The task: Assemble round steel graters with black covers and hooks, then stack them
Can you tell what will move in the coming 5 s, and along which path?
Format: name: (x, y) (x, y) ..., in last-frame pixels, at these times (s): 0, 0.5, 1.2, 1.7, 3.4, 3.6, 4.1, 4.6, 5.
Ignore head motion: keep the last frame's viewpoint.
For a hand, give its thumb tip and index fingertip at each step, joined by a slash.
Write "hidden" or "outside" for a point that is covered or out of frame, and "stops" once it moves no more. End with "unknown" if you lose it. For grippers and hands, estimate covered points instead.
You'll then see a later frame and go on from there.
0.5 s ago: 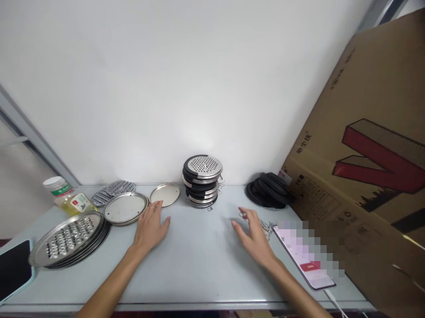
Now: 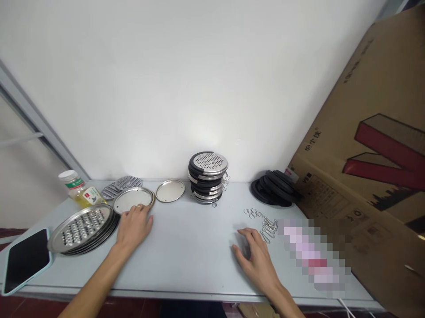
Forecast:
round steel base plate: (133, 200) (132, 201) (209, 265) (215, 263) stops
thin perforated steel disc: (127, 184) (127, 184) (127, 184) (127, 184) (130, 182) (194, 245) (214, 263) stops
left hand: (150, 215)/(151, 207) (138, 211)/(139, 214) (195, 291)/(202, 299) (149, 199)/(150, 194) (115, 191)/(109, 189) (176, 237)/(173, 239) (200, 250)/(199, 249) (196, 253)/(200, 250) (199, 264)/(198, 242)
right hand: (238, 245)/(237, 232) (238, 244)/(237, 233) (236, 244)/(234, 239) (234, 249)/(231, 245) (237, 241)/(234, 241) (238, 241)/(234, 241) (239, 241)/(235, 241) (239, 241)/(235, 240) (235, 257)/(234, 250)

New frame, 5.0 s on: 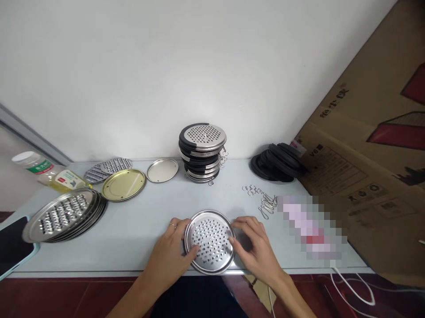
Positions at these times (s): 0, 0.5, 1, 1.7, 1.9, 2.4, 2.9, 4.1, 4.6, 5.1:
left hand: (194, 243)/(193, 223) (196, 241)/(196, 226) (202, 247)/(198, 226) (198, 253)/(198, 226) (195, 244)/(197, 225) (193, 227)/(196, 230) (194, 227)/(195, 225) (196, 228)/(195, 225) (204, 255)/(206, 259) (211, 260)/(208, 257)
right hand: (231, 236)/(230, 229) (218, 269)/(214, 244) (216, 270)/(218, 240) (215, 269)/(220, 239) (218, 265)/(219, 239) (217, 266)/(215, 232) (222, 266)/(219, 232) (222, 269)/(220, 231) (220, 274)/(222, 231) (221, 274)/(222, 230)

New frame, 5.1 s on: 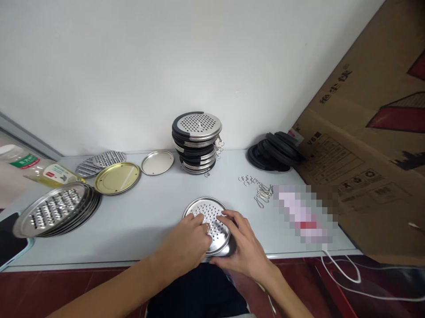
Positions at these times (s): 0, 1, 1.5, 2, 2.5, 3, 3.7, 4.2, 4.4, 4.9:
left hand: (207, 248)/(203, 246) (203, 242)/(212, 210) (202, 244)/(206, 197) (205, 240)/(210, 199) (201, 240)/(211, 198) (203, 244)/(210, 202) (204, 241)/(208, 202) (205, 240)/(207, 200) (212, 241)/(203, 201) (204, 224)/(200, 210)
right hand: (216, 261)/(217, 220) (214, 258)/(216, 218) (215, 259)/(216, 218) (216, 258)/(217, 218) (215, 259)/(216, 217) (215, 258)/(217, 217) (215, 258)/(217, 217) (215, 258)/(219, 215) (215, 246)/(225, 211) (212, 256)/(215, 219)

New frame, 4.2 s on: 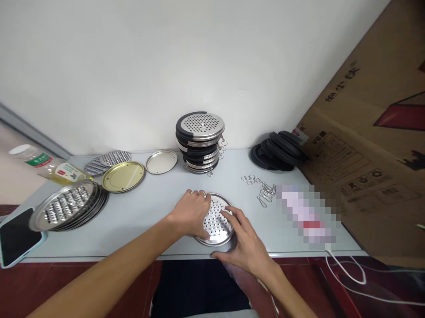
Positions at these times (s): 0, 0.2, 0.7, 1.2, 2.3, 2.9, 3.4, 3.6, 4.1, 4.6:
round steel base plate: (212, 219) (214, 219) (208, 224) (206, 225) (207, 226) (207, 227) (206, 226) (206, 225) (204, 219) (202, 209)
thin perforated steel disc: (212, 219) (215, 219) (208, 224) (207, 224) (208, 225) (208, 227) (206, 225) (206, 225) (203, 220) (202, 211)
left hand: (209, 237)/(210, 198) (215, 239)/(206, 200) (207, 221)/(204, 208) (213, 217)/(214, 205) (213, 219)/(214, 207) (211, 213)/(214, 207) (186, 215)/(195, 206) (197, 232)/(199, 202) (198, 239)/(198, 202) (141, 214)/(140, 199)
right hand: (218, 255)/(222, 214) (218, 243)/(228, 210) (215, 253)/(218, 217) (214, 255)/(217, 217) (211, 259)/(218, 215) (211, 259)/(218, 216) (213, 253)/(218, 218) (215, 247)/(221, 217) (225, 232)/(224, 216) (223, 233)/(221, 221)

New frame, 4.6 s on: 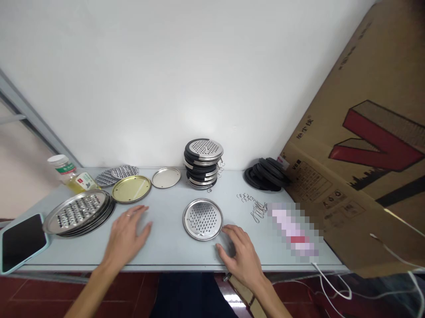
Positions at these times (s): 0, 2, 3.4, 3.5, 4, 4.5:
rimmed steel grater lid: (77, 211) (174, 221) (209, 230) (208, 230) stops
left hand: (148, 222)/(147, 208) (153, 214)/(151, 214) (194, 222)/(191, 214) (198, 228)/(197, 209) (210, 245)/(207, 211) (213, 258)/(207, 214)
right hand: (222, 244)/(220, 232) (229, 238)/(229, 227) (212, 243)/(220, 213) (209, 251)/(218, 212) (209, 262)/(215, 212) (212, 263)/(215, 216)

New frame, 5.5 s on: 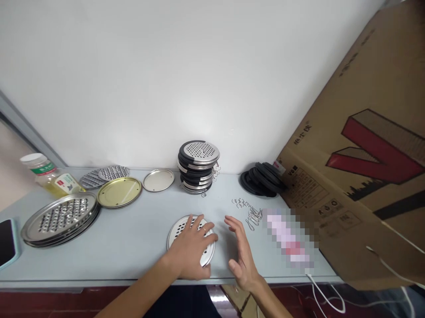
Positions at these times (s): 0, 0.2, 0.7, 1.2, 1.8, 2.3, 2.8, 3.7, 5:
rimmed steel grater lid: (191, 241) (181, 241) (174, 238) (174, 239) (161, 256) (155, 257) (151, 259) (189, 244) (200, 248)
round black cover: (271, 173) (271, 173) (269, 171) (251, 195) (218, 239) (219, 248) (206, 252) (209, 255) (203, 257)
left hand: (210, 267)/(219, 240) (191, 269)/(208, 239) (172, 265)/(191, 238) (168, 273)/(176, 240) (152, 291)/(159, 262) (132, 284)/(130, 300) (138, 281)/(137, 286) (173, 243)/(173, 242) (205, 237)/(206, 216)
right hand: (230, 262)/(226, 222) (234, 223)/(238, 206) (268, 171)/(271, 167) unknown

